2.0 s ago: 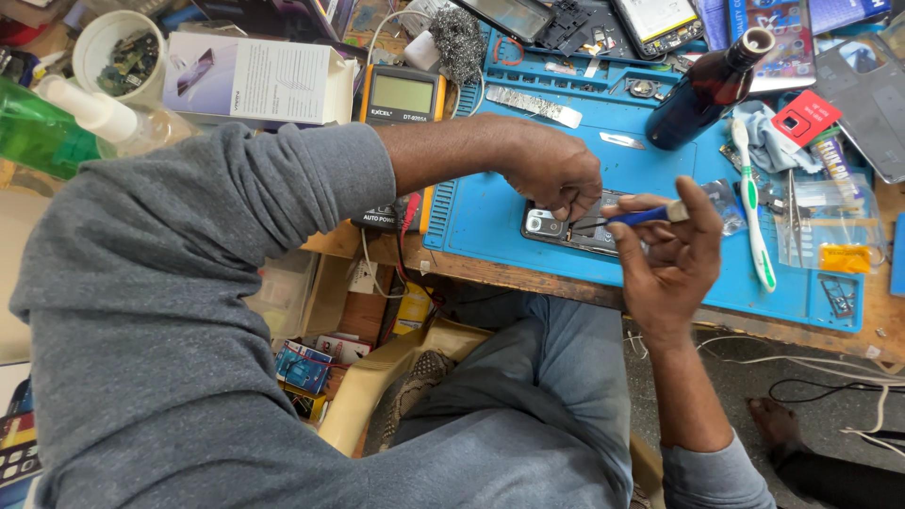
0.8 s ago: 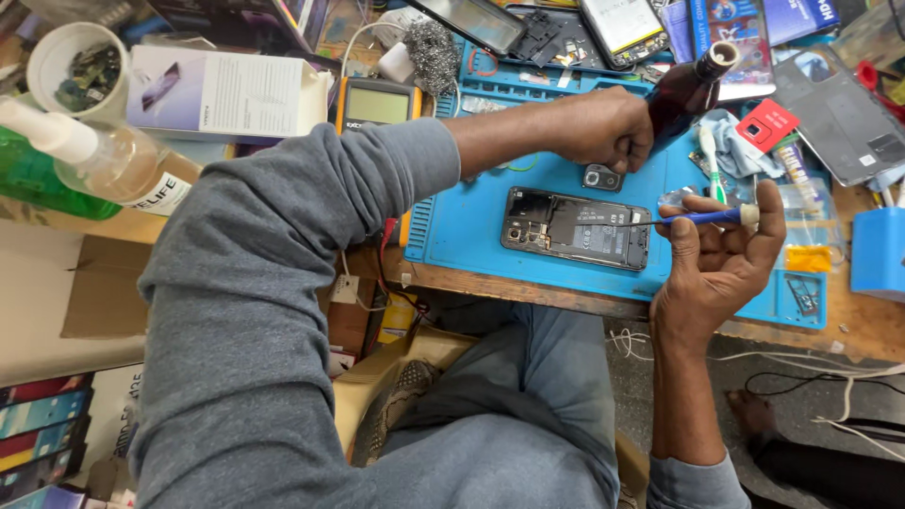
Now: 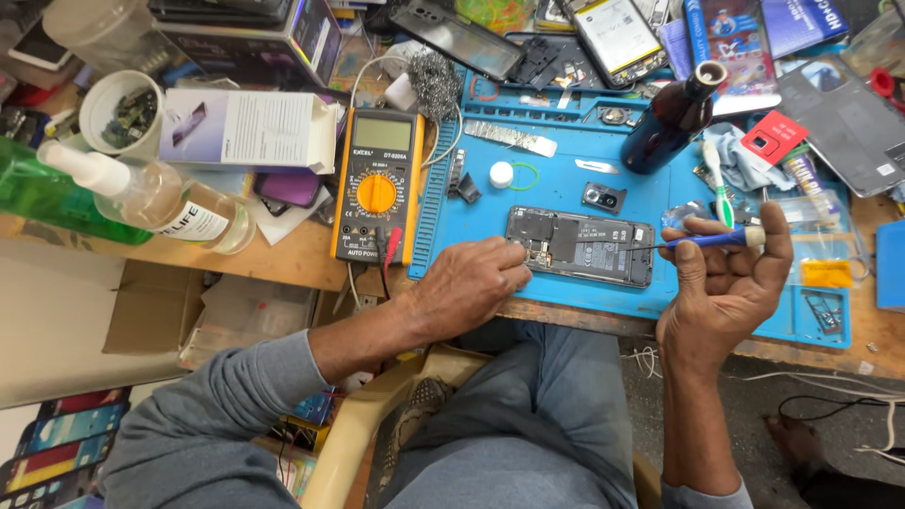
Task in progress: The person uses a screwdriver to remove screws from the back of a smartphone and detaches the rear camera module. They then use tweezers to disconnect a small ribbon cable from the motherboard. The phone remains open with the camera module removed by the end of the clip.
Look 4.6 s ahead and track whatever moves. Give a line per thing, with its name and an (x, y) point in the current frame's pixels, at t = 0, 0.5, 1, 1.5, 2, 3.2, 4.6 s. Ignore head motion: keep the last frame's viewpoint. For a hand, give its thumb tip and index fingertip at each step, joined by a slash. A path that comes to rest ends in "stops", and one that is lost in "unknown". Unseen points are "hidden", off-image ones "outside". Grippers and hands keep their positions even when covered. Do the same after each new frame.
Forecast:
blue-handled screwdriver: (707, 240) (705, 237) (705, 236) (650, 203) (575, 199) (563, 190) (600, 184)
left hand: (511, 288)/(514, 283) (559, 233)/(549, 221) (567, 181)/(572, 172) (520, 276)/(508, 181) (518, 276)/(502, 186) (574, 210)/(566, 126) (545, 213)/(546, 201)
right hand: (677, 242)/(765, 210) (680, 238)/(765, 204) (679, 240)/(755, 207) (625, 212)/(696, 166) (566, 208)/(591, 160) (570, 202)/(561, 145) (594, 196)/(634, 130)

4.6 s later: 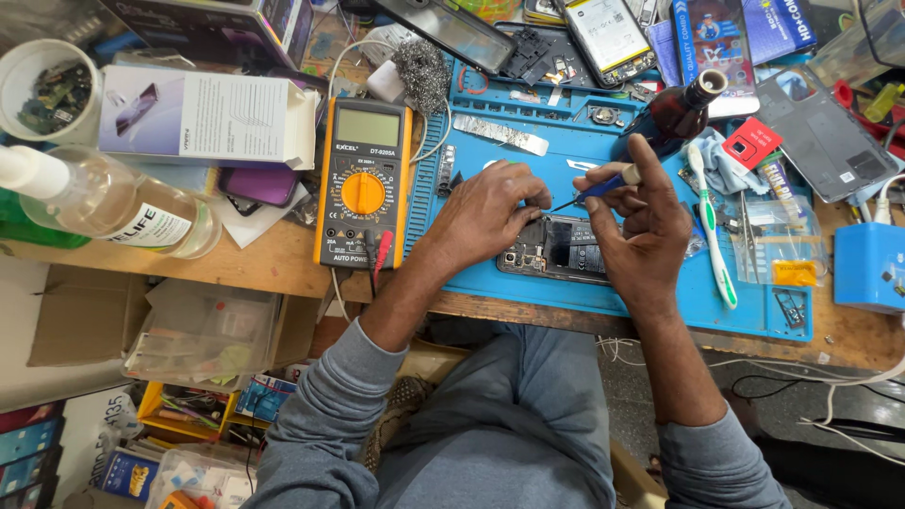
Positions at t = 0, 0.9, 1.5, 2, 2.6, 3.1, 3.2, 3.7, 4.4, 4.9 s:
opened black smartphone: (568, 249) (548, 244) (540, 252) (540, 252) (540, 252) (575, 251) (577, 249) (580, 247) (616, 233) (684, 207)
blue-handled screwdriver: (598, 188) (536, 196) (522, 193) (522, 191) (545, 185) (696, 224) (693, 242) hidden hidden hidden
left hand: (537, 214)/(539, 202) (520, 288)/(502, 179) (510, 213)/(506, 146) (524, 206)/(508, 142) (500, 210)/(508, 183) (508, 285)/(516, 195) (510, 283)/(515, 198) (520, 268)/(518, 187) (493, 239)/(489, 196) (563, 268)/(562, 253)
right hand: (589, 199)/(636, 135) (528, 208)/(544, 152) (519, 212)/(512, 148) (517, 206)/(513, 137) (535, 200)/(561, 119) (680, 241)/(715, 178) (681, 255)/(702, 199) (613, 265)/(607, 237) (655, 233)/(645, 227) (741, 216)/(723, 202)

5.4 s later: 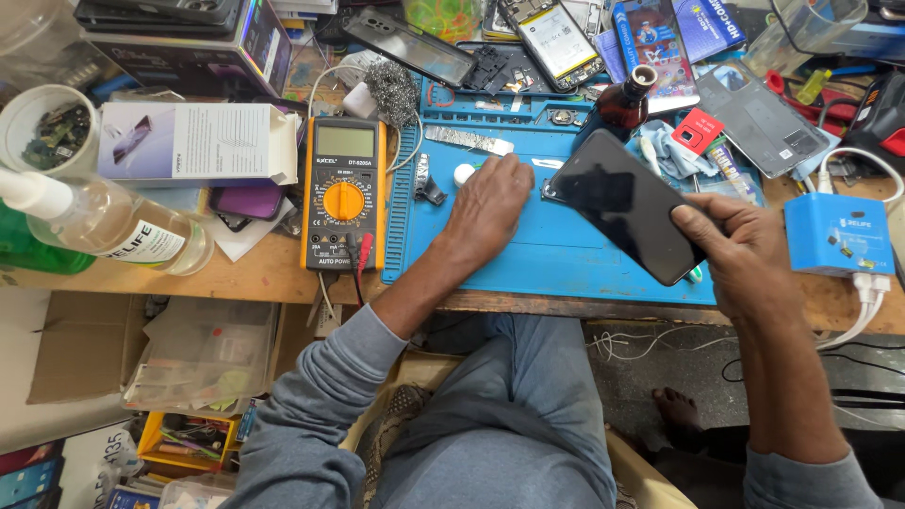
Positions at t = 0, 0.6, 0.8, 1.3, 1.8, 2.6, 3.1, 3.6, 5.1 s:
opened black smartphone: (626, 206) (589, 239) (590, 214) (508, 241) (515, 253) (514, 257) (524, 258) (523, 259) (501, 264)
blue-handled screwdriver: hidden hidden hidden hidden hidden (633, 194) (550, 178) (542, 182) (601, 199)
left hand: (513, 189)/(523, 181) (483, 220)/(473, 176) (481, 226)/(477, 189) (431, 201)/(487, 163) (453, 202)/(514, 168) (496, 203)/(532, 185) (529, 212)/(543, 187) (528, 211)/(545, 189) (485, 177)/(545, 195)
right hand: (679, 214)/(667, 201) (627, 233)/(617, 229) (626, 230)/(633, 208) (560, 256)/(556, 225) (515, 184)/(499, 147) (641, 211)/(649, 181) (579, 195)/(604, 155) (569, 198)/(591, 165) (590, 193)/(587, 173)

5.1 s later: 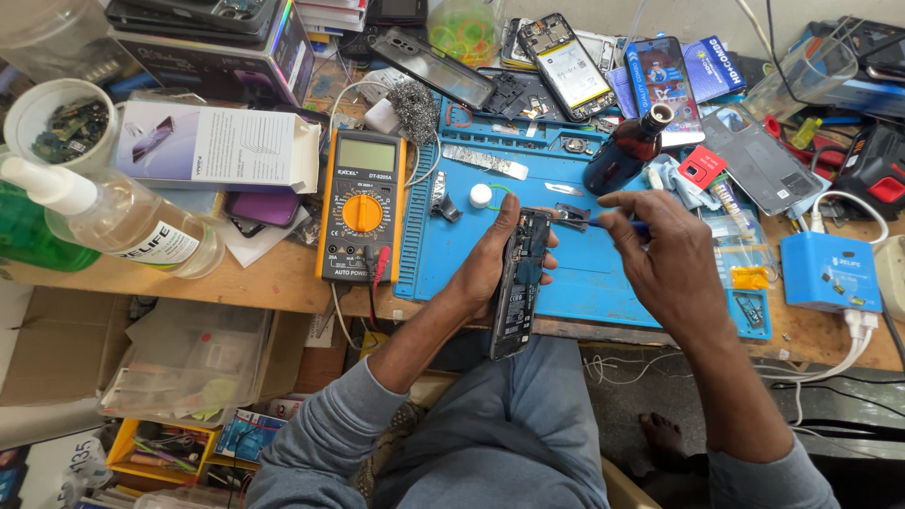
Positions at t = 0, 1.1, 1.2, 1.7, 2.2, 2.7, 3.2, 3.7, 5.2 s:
blue-handled screwdriver: (632, 228) (637, 265) (638, 258) (625, 257) (609, 257) (590, 256) stops
small silver blade: (563, 188) (563, 188) (563, 188) (550, 186) (561, 193) (575, 203) (556, 207) (555, 208) (590, 187)
left hand: (503, 199)/(557, 219) (496, 197)/(550, 223) (494, 197)/(550, 222) (480, 197)/(545, 219) (484, 202)/(543, 209) (531, 237)/(547, 223) stops
right hand: (606, 220)/(603, 200) (618, 266)/(620, 245) (622, 257)/(620, 239) (571, 199)/(568, 193) (563, 194)/(560, 181) (571, 203)/(580, 174) (569, 206)/(576, 195) (564, 208)/(574, 200) (588, 192)/(590, 179)

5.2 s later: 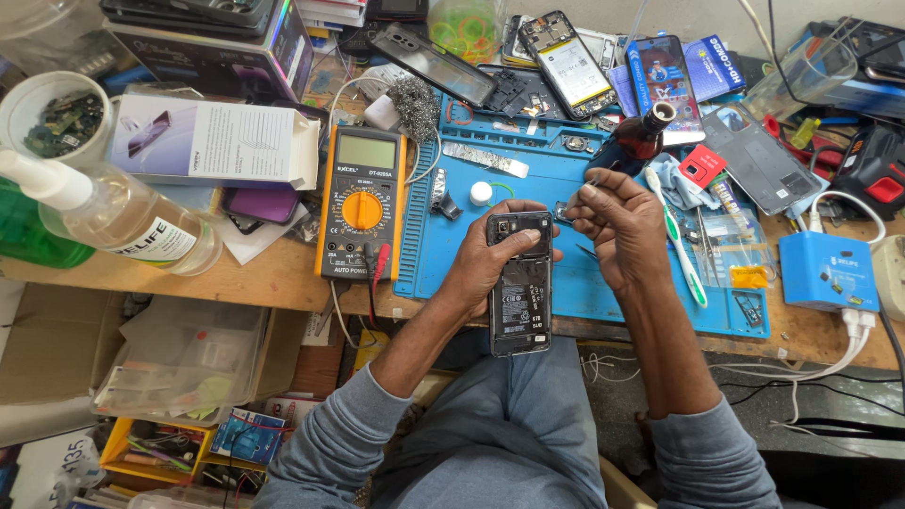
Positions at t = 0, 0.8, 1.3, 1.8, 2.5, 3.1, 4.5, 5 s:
opened black smartphone: (520, 283) (516, 280) (512, 278) (505, 271) (511, 269) (500, 270) (508, 268) (505, 261)
blue-handled screwdriver: (590, 254) (590, 254) (590, 254) (622, 271) (690, 254) stops
small silver blade: (591, 185) hidden hidden (639, 227) stops
left hand: (534, 231)/(542, 209) (526, 226)/(534, 198) (489, 199)/(532, 200) (454, 189)/(522, 190) (460, 188)/(525, 188) (456, 191)/(520, 190) (456, 191)/(520, 187) (443, 190)/(509, 181)
right hand: (589, 190)/(590, 177) (557, 205)/(570, 184) (571, 207)/(582, 177) (621, 278)/(629, 255) (708, 290)/(754, 274) (501, 261)/(484, 220) unknown

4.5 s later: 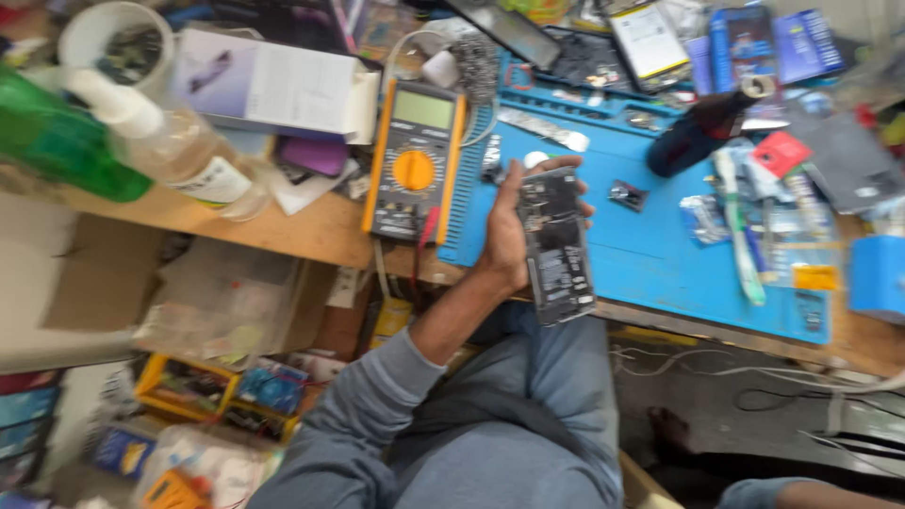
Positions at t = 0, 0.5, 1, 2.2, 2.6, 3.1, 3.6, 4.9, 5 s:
left hand: (511, 159)/(578, 162) (498, 158)/(568, 153) (496, 160)/(564, 153) (546, 179)/(556, 162) stops

